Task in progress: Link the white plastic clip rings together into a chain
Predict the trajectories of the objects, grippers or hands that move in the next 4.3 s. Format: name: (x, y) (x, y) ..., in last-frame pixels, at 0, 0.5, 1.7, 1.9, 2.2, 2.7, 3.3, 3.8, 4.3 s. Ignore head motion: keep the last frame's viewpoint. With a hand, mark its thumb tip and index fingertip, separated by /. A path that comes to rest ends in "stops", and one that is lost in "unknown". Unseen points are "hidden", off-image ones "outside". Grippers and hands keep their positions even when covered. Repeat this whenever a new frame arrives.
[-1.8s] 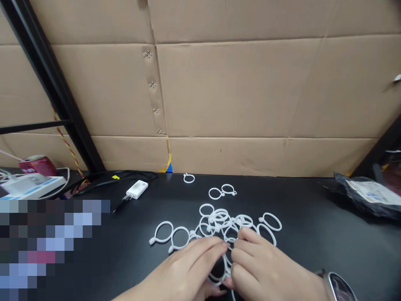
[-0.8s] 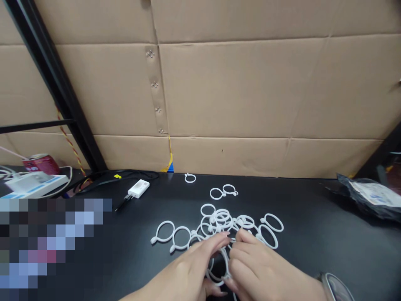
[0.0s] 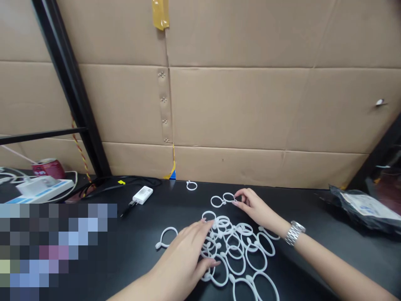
white plastic clip ring: (229, 197) (234, 202) (232, 259) (215, 244) (220, 248) (227, 264) (228, 269) stops
chain of white plastic rings: (227, 249) (227, 248) (225, 242) (224, 245) (224, 243) stops
left hand: (209, 261)/(214, 224) (210, 256)/(218, 225) (224, 279)/(226, 240) (217, 261)/(216, 227) (214, 265)/(224, 237) (220, 276)/(227, 253) (227, 288)/(228, 256) (234, 288)/(231, 261) (234, 286)/(235, 257)
right hand: (235, 200)/(236, 198) (234, 204)/(240, 208) (228, 246)/(232, 259) (237, 231)/(238, 245) (228, 269)/(233, 262) (231, 264)/(234, 279) (230, 279)/(243, 296) (234, 282)/(237, 291) (235, 271)/(240, 291)

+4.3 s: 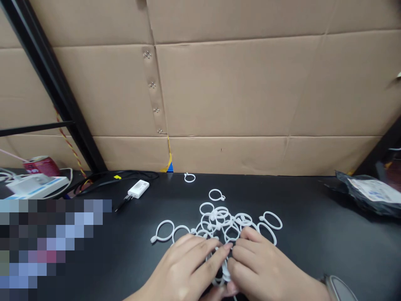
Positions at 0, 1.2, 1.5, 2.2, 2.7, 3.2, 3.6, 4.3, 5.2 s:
white plastic clip ring: (225, 268) hidden hidden (230, 280) hidden hidden hidden hidden hidden
white plastic clip ring: (216, 195) (216, 195) (216, 195) (216, 195) (216, 195) (214, 194) (230, 195) (229, 261) (220, 250)
chain of white plastic rings: (222, 234) (221, 236) (221, 236) (220, 234) (225, 242) (226, 239) (226, 239) (222, 232) (220, 234)
left hand: (231, 282)/(232, 251) (224, 284)/(232, 274) (228, 287)/(236, 279) outside/(234, 259) (214, 254)/(217, 222) (204, 241)/(210, 212) (208, 242)/(203, 204) (223, 276)/(228, 233) (210, 258)/(220, 240)

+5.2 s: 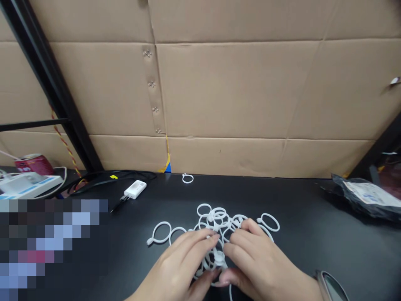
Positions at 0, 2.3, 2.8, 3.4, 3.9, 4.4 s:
white plastic clip ring: (219, 253) (233, 291) (228, 278) (226, 266) hidden hidden
left hand: (208, 261)/(218, 243) (222, 297)/(241, 281) outside/(229, 258) (224, 293)/(229, 250) (216, 259)/(212, 218) (221, 273)/(217, 226)

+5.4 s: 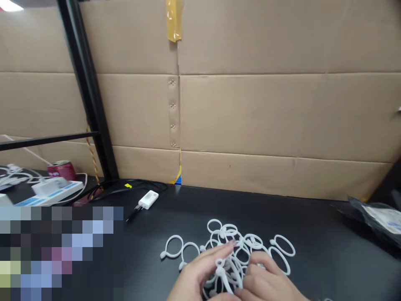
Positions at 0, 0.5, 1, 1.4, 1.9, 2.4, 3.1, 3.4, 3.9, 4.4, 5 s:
white plastic clip ring: (223, 278) (222, 257) (237, 272) (237, 280) (237, 291) (237, 277) (238, 282) (240, 287) (238, 278) hidden hidden
chain of white plastic rings: (233, 253) (234, 257) (233, 249) (233, 250) (233, 251) (234, 251) (233, 251) (233, 250) (233, 253) (235, 264) (227, 258)
left hand: outside/(234, 250) (220, 271)/(229, 234) (236, 285)/(239, 260) (231, 291)/(237, 265) (221, 287)/(238, 278) (231, 291)/(240, 267) (232, 290)/(238, 271) (226, 288)/(241, 271) (228, 285)/(237, 264) (214, 241)/(213, 217) (206, 230)/(211, 216)

